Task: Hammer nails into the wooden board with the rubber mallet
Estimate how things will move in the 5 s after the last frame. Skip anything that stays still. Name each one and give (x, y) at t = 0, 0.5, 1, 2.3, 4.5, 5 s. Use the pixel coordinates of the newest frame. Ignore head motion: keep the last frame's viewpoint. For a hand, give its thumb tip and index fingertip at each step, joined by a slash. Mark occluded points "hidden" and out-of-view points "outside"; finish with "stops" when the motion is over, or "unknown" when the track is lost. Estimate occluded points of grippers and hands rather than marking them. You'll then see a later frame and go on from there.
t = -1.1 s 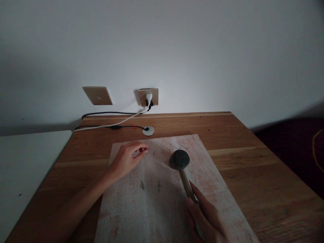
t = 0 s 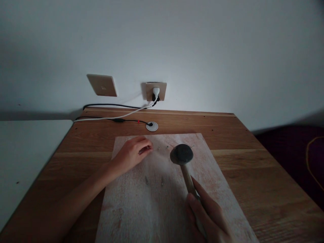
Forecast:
rubber mallet with wooden handle: (186, 171) (164, 158) (162, 160) (162, 161) hidden (185, 178)
left hand: (150, 148)/(150, 152) (147, 150)/(154, 139) (148, 149)/(155, 136) (146, 151)/(155, 137) (145, 187)/(149, 189) (141, 150)/(144, 151)
right hand: (188, 194)/(187, 182) (162, 174)/(159, 168) (158, 173)/(159, 170) (157, 176)/(159, 176) unknown

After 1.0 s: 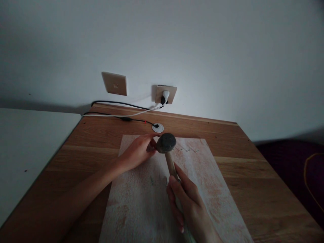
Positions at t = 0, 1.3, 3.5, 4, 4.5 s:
rubber mallet with wooden handle: (170, 161) (170, 163) hidden (189, 181) (189, 181)
left hand: (154, 149)/(162, 137) (152, 151)/(162, 138) (151, 186)/(155, 188) (148, 149)/(152, 151) (149, 148)/(151, 150)

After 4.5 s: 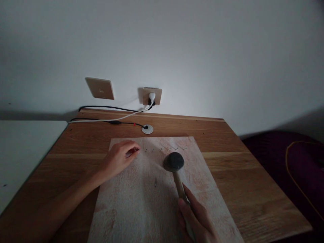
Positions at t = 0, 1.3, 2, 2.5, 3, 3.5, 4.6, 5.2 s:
rubber mallet with wooden handle: (177, 179) hidden (149, 160) (151, 159) (150, 159) stops
left hand: (137, 150)/(139, 152) (137, 151)/(141, 145) (136, 152)/(141, 142) (137, 152)/(142, 141) (136, 152)/(142, 143) (136, 152)/(143, 142) (136, 152)/(142, 145) (135, 152)/(143, 141)

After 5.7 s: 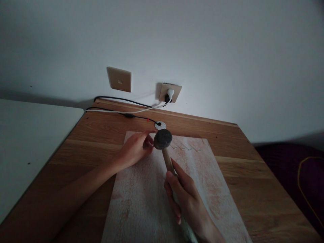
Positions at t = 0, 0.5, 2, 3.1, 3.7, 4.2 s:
rubber mallet with wooden handle: (167, 157) (166, 157) (193, 178) (185, 169) (156, 155) (156, 156)
left hand: (150, 147)/(158, 134) (149, 147)/(158, 135) (145, 143)/(147, 145) (147, 145)/(145, 146) (145, 146)/(150, 136) (144, 146)/(150, 136)
right hand: (165, 169)/(160, 165) (165, 170)/(160, 167) (194, 196)/(191, 186) (184, 185)/(180, 175) (152, 168)/(150, 165) (152, 170)/(149, 166)

